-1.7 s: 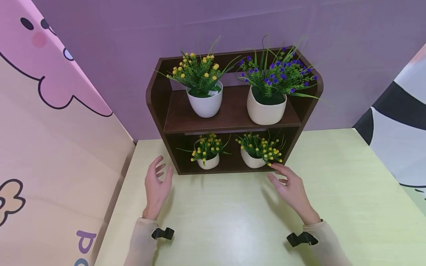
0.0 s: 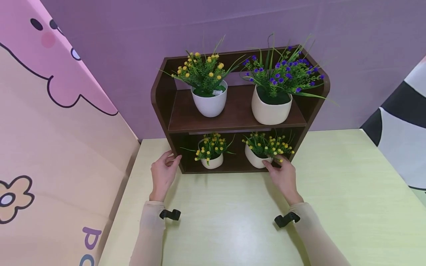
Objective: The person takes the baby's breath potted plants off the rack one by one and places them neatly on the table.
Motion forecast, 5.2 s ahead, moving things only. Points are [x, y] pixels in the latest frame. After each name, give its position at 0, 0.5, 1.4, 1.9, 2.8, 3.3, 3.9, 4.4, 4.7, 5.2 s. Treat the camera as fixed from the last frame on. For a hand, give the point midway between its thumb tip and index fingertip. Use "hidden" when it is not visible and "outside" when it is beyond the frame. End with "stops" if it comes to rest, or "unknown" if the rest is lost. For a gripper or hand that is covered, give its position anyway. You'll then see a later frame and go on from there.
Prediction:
yellow flower plant in plain cream pot: [261, 151] [262, 154] [271, 162] [286, 171] [334, 178] [354, 181] [361, 183] stops
right hand: [272, 159] [273, 162] [283, 172] [297, 181] [340, 189] [360, 191] [367, 191] [369, 194] [373, 196] [381, 190]

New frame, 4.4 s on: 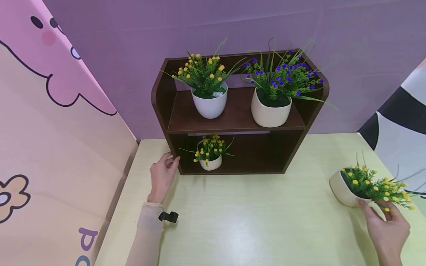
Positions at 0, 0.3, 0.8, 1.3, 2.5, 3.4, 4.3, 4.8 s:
right hand: [366, 197] [370, 199] [378, 193] [384, 182] [303, 179] [262, 179] [242, 173] [232, 168]

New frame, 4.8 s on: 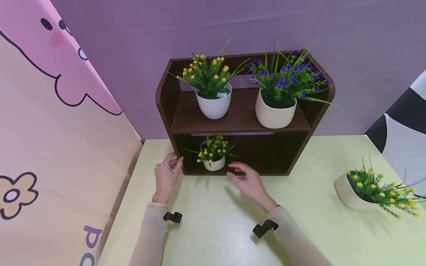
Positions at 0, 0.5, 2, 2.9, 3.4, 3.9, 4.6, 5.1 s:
yellow flower plant in lettered cream pot: [214, 154] [214, 154] [214, 154] [216, 157] [224, 161] [234, 165] [248, 170] [259, 176]
right hand: [236, 169] [232, 165] [225, 161] [227, 165] [236, 170] [247, 176] [260, 181] [270, 187]

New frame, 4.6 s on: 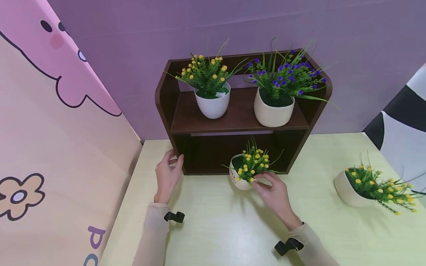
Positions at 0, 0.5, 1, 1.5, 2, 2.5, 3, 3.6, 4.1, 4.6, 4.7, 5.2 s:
yellow flower plant in lettered cream pot: [248, 169] [257, 174] [274, 177] [289, 179] [303, 179] [311, 179] [313, 179] [312, 179] [309, 181] stops
right hand: [259, 180] [270, 186] [285, 190] [301, 191] [315, 193] [323, 192] [324, 192] [327, 192] [339, 183] [339, 162] [337, 158] [325, 149]

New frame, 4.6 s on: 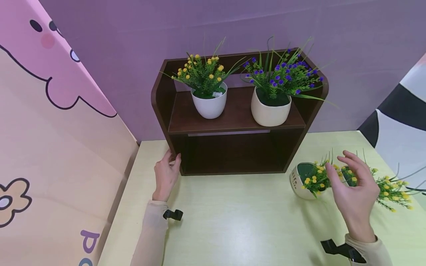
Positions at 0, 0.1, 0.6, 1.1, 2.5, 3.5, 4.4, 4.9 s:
purple flower plant in cream pot: [274, 90] [274, 90] [274, 90] [274, 90] [274, 90] [276, 91] [281, 114] [283, 136]
right hand: [336, 161] [334, 157] [322, 147] [308, 133] [285, 106] [286, 112] [293, 136] [296, 158]

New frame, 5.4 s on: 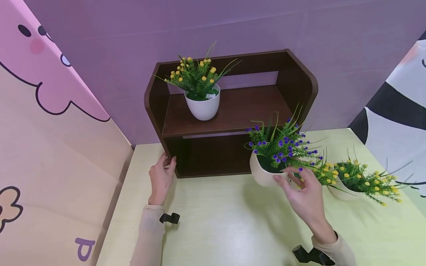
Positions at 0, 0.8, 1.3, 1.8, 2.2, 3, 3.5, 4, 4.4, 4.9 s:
purple flower plant in cream pot: [274, 156] [265, 175] [262, 180] stops
right hand: [285, 174] [275, 192] [273, 193] [275, 190] [279, 189] [287, 177] [283, 168] [282, 161] [277, 152] [274, 143]

